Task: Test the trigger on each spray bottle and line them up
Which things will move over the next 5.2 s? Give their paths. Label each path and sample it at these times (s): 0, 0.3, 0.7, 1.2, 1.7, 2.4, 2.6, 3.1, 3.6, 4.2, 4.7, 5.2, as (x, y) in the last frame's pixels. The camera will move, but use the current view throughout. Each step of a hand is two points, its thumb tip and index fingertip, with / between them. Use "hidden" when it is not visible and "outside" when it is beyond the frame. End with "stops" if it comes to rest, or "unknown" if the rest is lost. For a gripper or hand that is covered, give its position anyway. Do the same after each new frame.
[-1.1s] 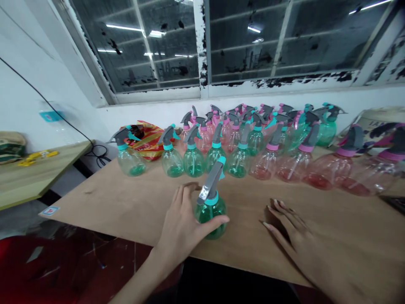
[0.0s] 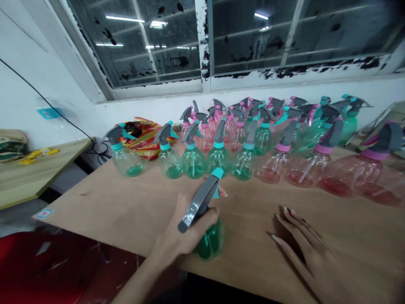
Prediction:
left hand: (216, 206)/(224, 196) (217, 204)/(222, 186) (219, 201)/(219, 177) (219, 202)/(219, 178) (219, 196)/(221, 190) (223, 202)/(220, 177) (225, 205)/(219, 178) (216, 208)/(220, 182) (220, 207)/(216, 182) (224, 208)/(217, 184) (219, 208)/(217, 184) (220, 208)/(220, 190)

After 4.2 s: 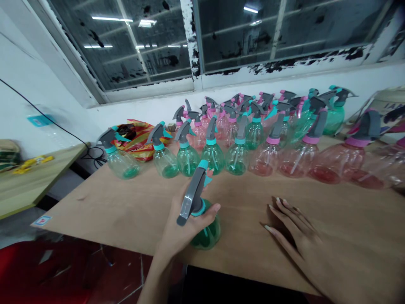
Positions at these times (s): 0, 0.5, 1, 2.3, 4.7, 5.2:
green spray bottle with grey trigger head: (203, 219) (203, 218) (203, 218) (204, 218) (137, 163) (139, 160)
left hand: (216, 202)/(210, 180) (212, 203)/(210, 180) (213, 202)/(213, 186) (212, 200)/(214, 182) (136, 155)/(137, 147) (121, 157)/(117, 149)

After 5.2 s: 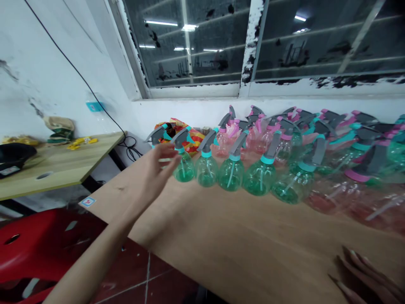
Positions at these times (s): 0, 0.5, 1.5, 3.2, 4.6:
pale green spray bottle with grey trigger head: (206, 165) (206, 166) (299, 257) hidden (258, 220)
left hand: (178, 156)/(173, 147) (212, 161)/(205, 159) (344, 276)/(294, 213) unknown

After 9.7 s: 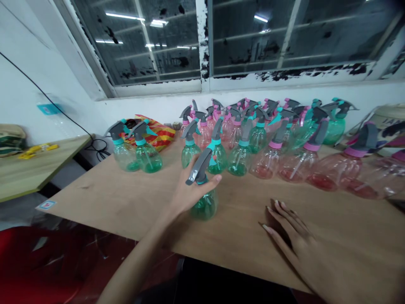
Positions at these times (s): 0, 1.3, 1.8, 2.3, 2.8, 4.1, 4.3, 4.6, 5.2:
pale green spray bottle with grey trigger head: (203, 193) (169, 160) (168, 156) stops
green spray bottle with grey trigger head: (190, 152) (190, 152) (190, 157) (190, 159) (193, 206) (205, 204) stops
left hand: (218, 176)/(212, 158) (171, 156)/(161, 147) (167, 151)/(159, 141) (150, 179)/(149, 173) (203, 193)/(193, 161) (215, 186)/(222, 172) (215, 188)/(219, 175) (216, 183)/(220, 174) (215, 179)/(218, 172)

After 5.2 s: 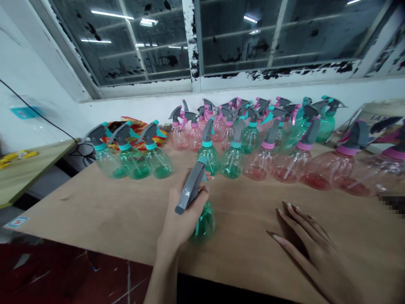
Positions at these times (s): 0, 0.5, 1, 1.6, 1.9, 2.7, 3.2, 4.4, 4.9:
left hand: (206, 187)/(209, 179) (207, 193)/(211, 179) (207, 191)/(208, 175) (207, 193)/(211, 172) (207, 193)/(214, 177) (210, 192)/(209, 170) (208, 193)/(212, 177) (211, 188)/(211, 167) (213, 185)/(215, 176)
right hand: (282, 244)/(283, 211) (282, 243)/(284, 211) (274, 238)/(277, 208) (276, 242)/(276, 210) (275, 241)/(278, 211) (278, 241)/(277, 210) (279, 243)/(274, 211) (279, 242)/(276, 210) (279, 243)/(273, 212)

